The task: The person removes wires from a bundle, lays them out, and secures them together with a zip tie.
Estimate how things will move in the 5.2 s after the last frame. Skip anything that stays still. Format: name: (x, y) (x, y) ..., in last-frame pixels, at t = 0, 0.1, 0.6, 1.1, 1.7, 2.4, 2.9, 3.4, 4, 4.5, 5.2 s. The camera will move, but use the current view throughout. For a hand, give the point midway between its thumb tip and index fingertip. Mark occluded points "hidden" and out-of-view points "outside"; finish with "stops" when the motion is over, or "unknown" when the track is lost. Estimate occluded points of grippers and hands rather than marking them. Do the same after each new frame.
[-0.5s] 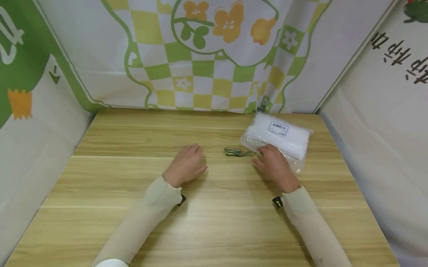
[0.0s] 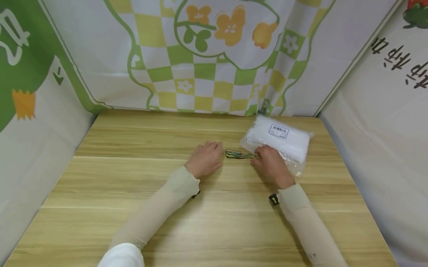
bundle of colored wires: (238, 154) (238, 155) (240, 156) (241, 157) (241, 155) (235, 155) (227, 154) (219, 156) (214, 157) (205, 156) (193, 155)
left hand: (216, 154) (218, 153) (228, 153) (231, 153) (227, 153) (222, 154) (216, 157) (211, 159) (206, 161) (196, 161) (184, 162)
right hand: (247, 158) (246, 158) (246, 159) (243, 160) (240, 160) (233, 159) (225, 157) (218, 157) (217, 157) (222, 157) (229, 158)

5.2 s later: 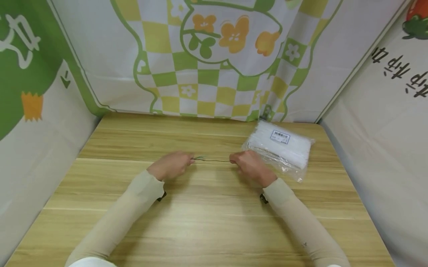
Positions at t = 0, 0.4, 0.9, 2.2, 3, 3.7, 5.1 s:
bundle of colored wires: (195, 159) (188, 159) (181, 159) (175, 158) (168, 160) (166, 158) (159, 159)
black wire: (215, 160) (213, 159) (213, 159) (212, 159) (207, 159) (206, 159) (202, 161)
left hand: (186, 165) (179, 166) (172, 166) (166, 164) (155, 165) (157, 164) (147, 162)
right hand: (230, 162) (235, 159) (241, 158) (243, 158) (237, 158) (235, 159) (233, 161)

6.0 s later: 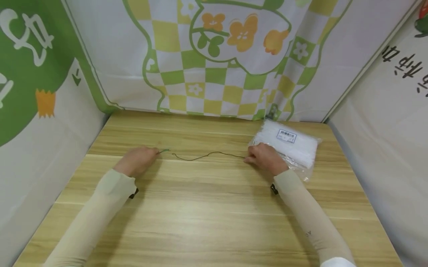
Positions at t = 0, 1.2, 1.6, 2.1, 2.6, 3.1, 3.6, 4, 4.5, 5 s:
bundle of colored wires: (161, 151) (185, 159) (193, 161) (202, 163) (208, 166) (210, 168) (209, 168) (203, 166) (200, 165) (199, 165)
left hand: (154, 158) (174, 162) (183, 165) (191, 166) (198, 169) (202, 170) (201, 170) (196, 170) stops
right hand: (242, 160) (227, 160) (223, 162) (217, 163) (212, 166) (209, 170) (210, 169) (219, 166) (230, 162) (237, 161)

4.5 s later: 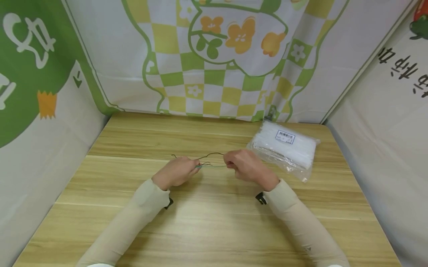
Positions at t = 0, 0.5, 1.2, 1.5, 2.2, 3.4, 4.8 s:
bundle of colored wires: (199, 165) (198, 165) (183, 162) (188, 162) (196, 164) (196, 162) (193, 156)
green wire: (214, 166) (218, 165) (219, 162) (219, 162) (219, 160) (216, 160) (215, 157)
left hand: (192, 170) (194, 171) (180, 167) (183, 169) (192, 168) (188, 161) (186, 161)
right hand: (229, 163) (236, 161) (244, 162) (238, 163) (228, 164) (226, 158) (224, 156)

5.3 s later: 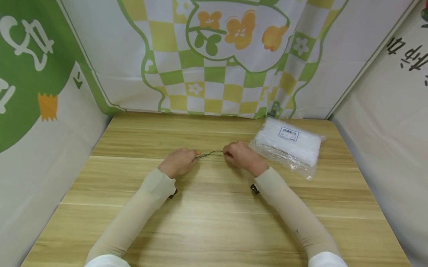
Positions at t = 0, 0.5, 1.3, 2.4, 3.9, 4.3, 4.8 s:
bundle of colored wires: (198, 155) (201, 157) (203, 159) (206, 165) (194, 170) (194, 172) (187, 172)
left hand: (191, 160) (193, 162) (198, 163) (200, 166) (190, 175) (188, 178) (182, 177)
right hand: (220, 155) (212, 160) (208, 162) (204, 167) (229, 155) (230, 156) (241, 154)

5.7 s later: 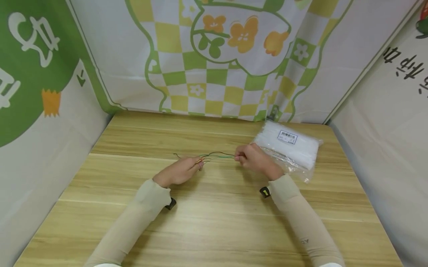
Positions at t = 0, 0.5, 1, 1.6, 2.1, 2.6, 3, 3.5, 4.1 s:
bundle of colored wires: (200, 160) (194, 156) (194, 155) (193, 153) (194, 149) (194, 149) (194, 152) (197, 154) (201, 157)
yellow wire: (218, 159) (216, 159) (214, 159) (212, 160) (211, 160) stops
left hand: (197, 165) (192, 161) (186, 159) (187, 158) (186, 154) (186, 154) (186, 156) (190, 157) (194, 161)
right hand: (232, 158) (231, 158) (229, 157) (226, 154) (225, 153) (226, 152) (222, 153) (212, 156) (206, 161)

